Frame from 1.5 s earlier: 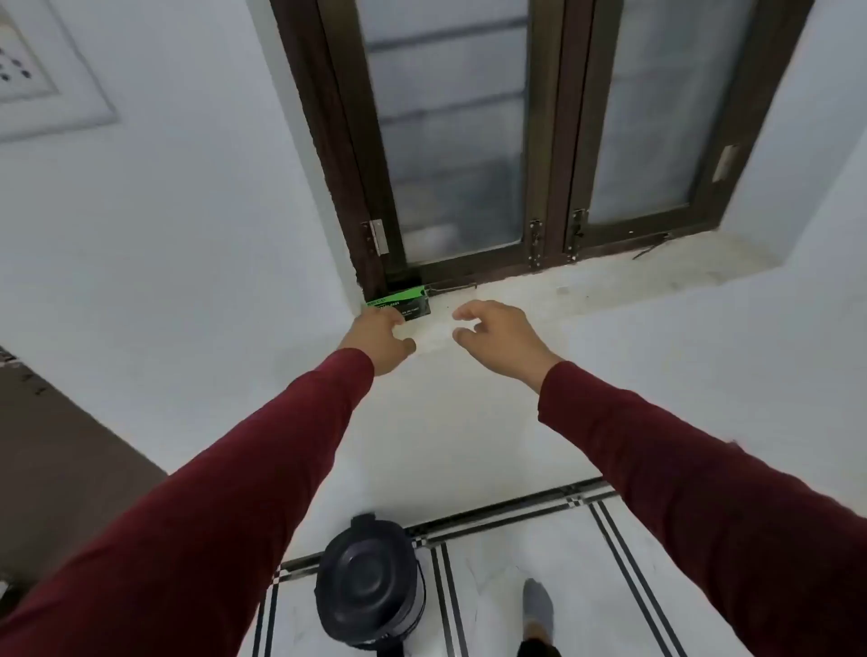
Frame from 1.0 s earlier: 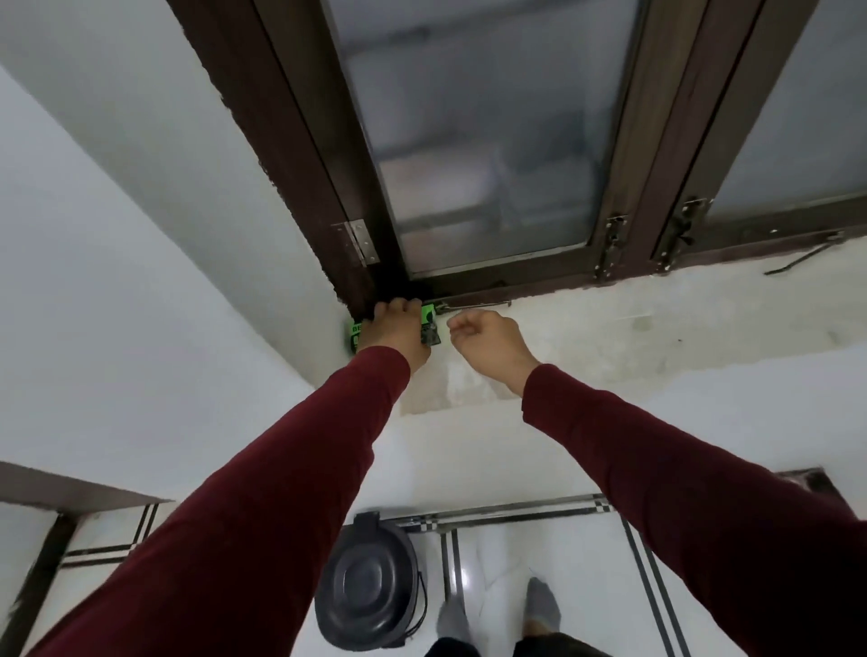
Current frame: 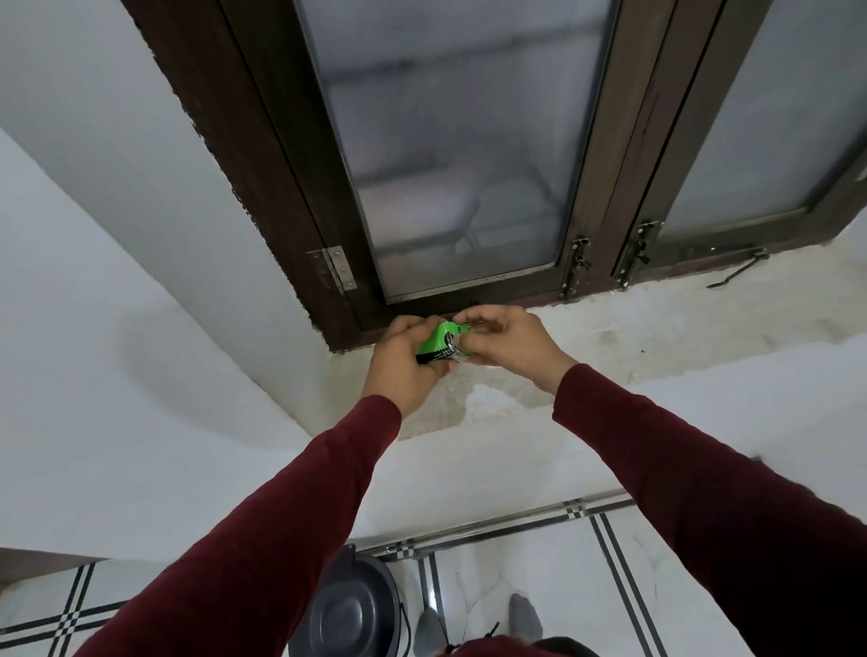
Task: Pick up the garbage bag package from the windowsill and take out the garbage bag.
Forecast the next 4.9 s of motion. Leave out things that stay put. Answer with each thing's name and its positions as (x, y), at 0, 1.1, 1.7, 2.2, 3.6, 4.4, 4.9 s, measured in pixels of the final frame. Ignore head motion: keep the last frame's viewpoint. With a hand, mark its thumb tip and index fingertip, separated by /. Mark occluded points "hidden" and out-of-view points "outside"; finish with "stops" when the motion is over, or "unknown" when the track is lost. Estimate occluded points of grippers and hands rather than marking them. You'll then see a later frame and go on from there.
green and black garbage bag box: (439, 341) (441, 336) (442, 327) (448, 324) (441, 339) (456, 328) (460, 325)
black plastic garbage bag: hidden hidden hidden hidden (525, 324) (564, 333) (564, 333)
left hand: (453, 362)/(439, 320) (454, 357)/(438, 310) (457, 352)/(447, 303) (463, 350)/(449, 295) (443, 360)/(439, 316) (466, 353)/(457, 305) (470, 354)/(461, 303)
right hand: (458, 343)/(455, 324) (472, 328)/(473, 353) (466, 334)/(457, 324) (492, 309)/(486, 305) (552, 328)/(554, 309) (504, 353)/(481, 311) (479, 324)/(491, 299)

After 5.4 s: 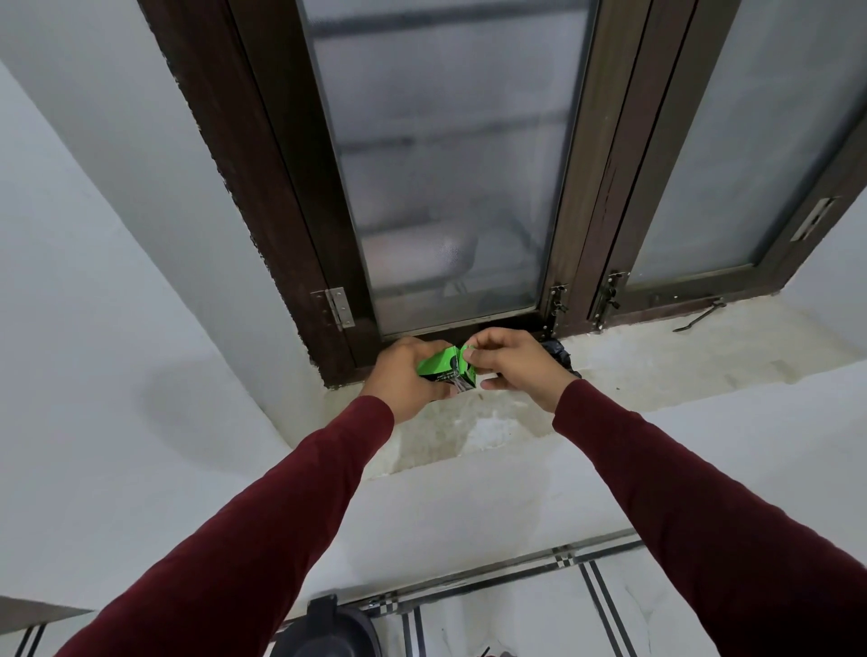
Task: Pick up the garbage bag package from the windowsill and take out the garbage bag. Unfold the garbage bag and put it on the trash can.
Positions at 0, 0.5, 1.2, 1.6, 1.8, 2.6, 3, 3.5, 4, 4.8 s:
green and black garbage bag box: (446, 366) (437, 362) (389, 388) (381, 394) (362, 400) stops
black plastic garbage bag: (557, 354) (557, 354) (557, 354) (557, 354) (541, 360) (646, 369) (600, 437) outside outside hidden
left hand: (453, 392)/(446, 342) (448, 386)/(441, 340) (363, 406)/(382, 367) (364, 399)/(379, 376) (421, 389)/(430, 371) (531, 355)/(534, 345) (508, 376)/(510, 365) (445, 455)/(448, 441) (355, 523)/(391, 458) outside
right hand: (465, 353)/(465, 352) (456, 355)/(449, 349) (421, 393)/(419, 390) (427, 396)/(422, 379) (503, 367)/(486, 356) (556, 341)/(559, 339) (564, 367)/(548, 351) (533, 447)/(547, 446) (611, 524)/(601, 538) outside

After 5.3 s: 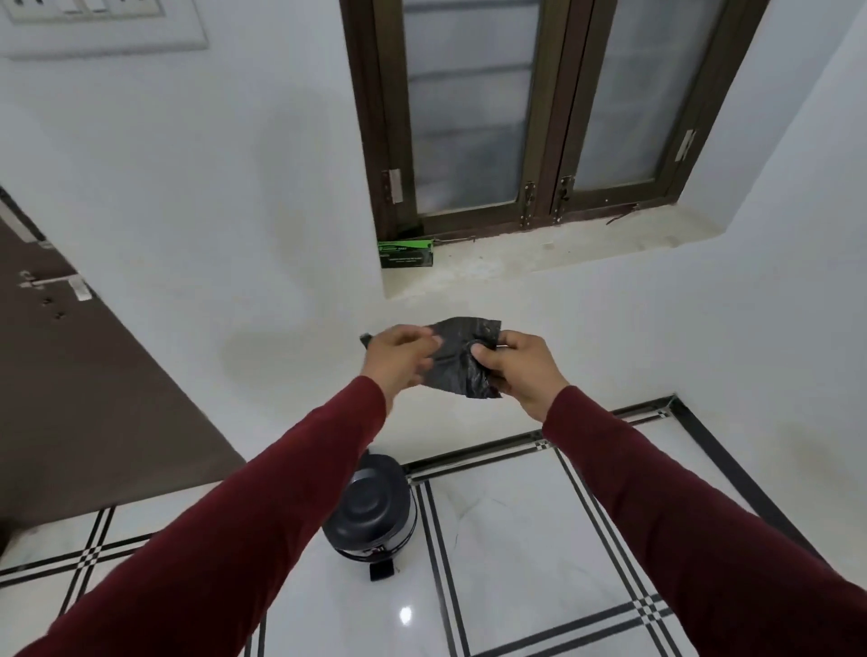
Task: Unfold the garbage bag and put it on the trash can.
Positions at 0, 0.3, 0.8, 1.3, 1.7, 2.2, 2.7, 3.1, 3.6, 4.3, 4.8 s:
black plastic garbage bag: (457, 355) (391, 420) (325, 453) (311, 437) (330, 419) (334, 416) (356, 423) (370, 412) (334, 431) (347, 420) (350, 401)
left hand: (439, 342)/(434, 341) (400, 391)/(391, 377) (321, 383)/(323, 401) (302, 370)/(317, 373) (319, 372)/(316, 375) (279, 318)/(316, 345) (334, 359)/(340, 361) (355, 422)/(363, 417) (320, 338)/(319, 394) (327, 402)/(331, 402) (324, 356)/(317, 382)
right hand: (474, 353)/(474, 348) (382, 359)/(400, 363) (311, 393)/(322, 390) (312, 371)/(334, 353) (337, 360)/(338, 370) (347, 368)/(338, 367) (353, 424)/(358, 387) (369, 365)/(388, 365) (319, 376)/(337, 389) (356, 367)/(360, 361) (378, 378)/(369, 359)

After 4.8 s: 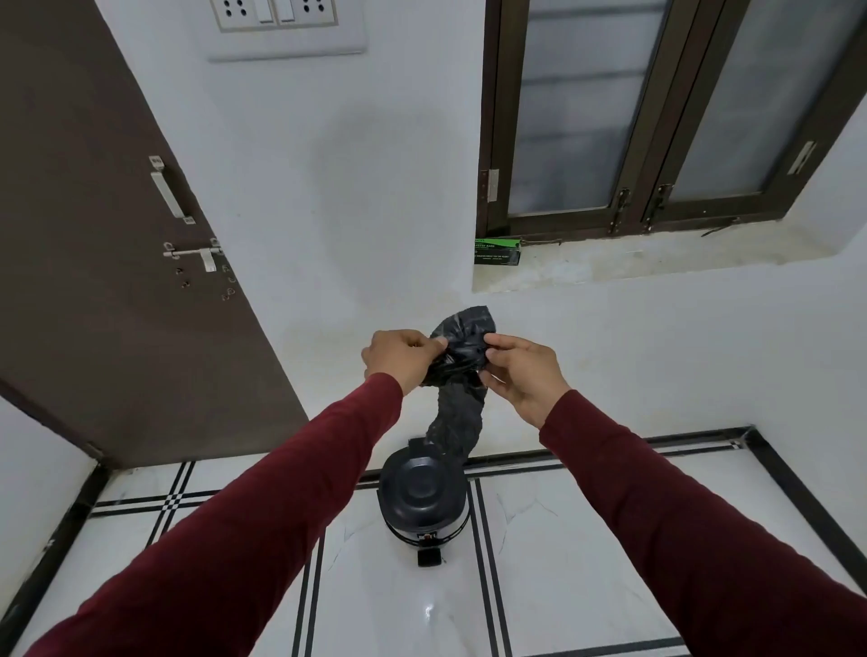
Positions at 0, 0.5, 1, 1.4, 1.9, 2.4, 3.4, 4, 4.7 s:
black plastic garbage bag: (461, 379) (451, 383) (441, 419) (470, 410) (465, 386) (457, 357) (465, 385) (447, 415) (437, 392)
left hand: (443, 334)/(433, 357) (414, 366)/(432, 354) (422, 356)/(423, 340) (406, 372)/(427, 332) (448, 353)/(432, 349) (385, 373)/(371, 316) (381, 371)/(381, 336) (377, 431)/(382, 376) (372, 393)/(362, 340)
right hand: (490, 360)/(483, 341) (495, 370)/(494, 352) (506, 389)/(493, 378) (506, 380)/(511, 349) (500, 368)/(498, 361) (525, 387)/(529, 365) (544, 401)/(549, 396) (515, 436)/(502, 418) (512, 386)/(511, 361)

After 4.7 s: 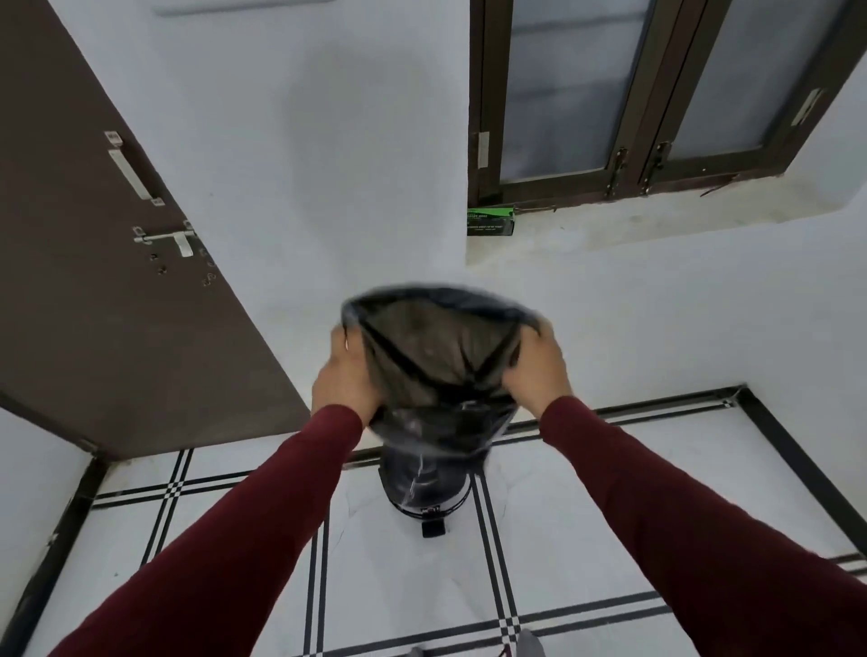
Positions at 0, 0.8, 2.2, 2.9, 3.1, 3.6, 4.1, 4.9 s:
black plastic garbage bag: (436, 377) (446, 482) (446, 440) (382, 434) (376, 432) (374, 420) (385, 444) (424, 455)
left hand: (369, 381)/(354, 326) (339, 498)/(349, 427) (376, 454)/(348, 393) (325, 460)/(318, 402) (324, 454)/(320, 397) (321, 445)/(319, 390) (337, 470)/(338, 428) (390, 471)/(386, 437)
right hand: (513, 366)/(512, 339) (532, 466)/(528, 457) (526, 421)/(518, 401) (466, 438)/(452, 419) (450, 432)/(445, 415) (433, 424)/(432, 404) (442, 443)/(436, 423) (461, 462)/(457, 445)

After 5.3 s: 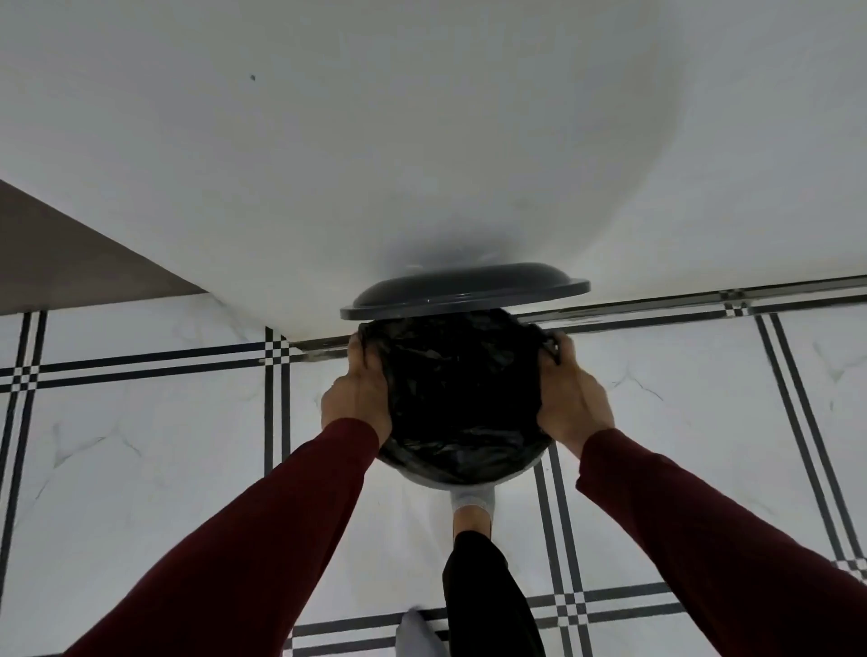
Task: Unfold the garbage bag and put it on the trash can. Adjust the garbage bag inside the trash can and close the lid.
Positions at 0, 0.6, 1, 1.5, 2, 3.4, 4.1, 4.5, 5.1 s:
black plastic garbage bag: (458, 393) (465, 365) (461, 377) (460, 399) stops
left hand: (369, 412)/(365, 341) (361, 418)/(387, 356) (375, 434)/(361, 403) (388, 464)/(388, 443) (389, 476)/(394, 467) (385, 432)/(391, 443) (395, 467)/(402, 458) (389, 459)/(403, 457) (391, 458)/(398, 448)
right hand: (552, 402)/(538, 358) (577, 386)/(581, 369) (560, 433)/(557, 409) (552, 453)/(548, 431) (575, 436)/(567, 426) (460, 418)/(458, 412) (549, 459)/(542, 454) (552, 420)/(538, 422) (548, 435)/(542, 424)

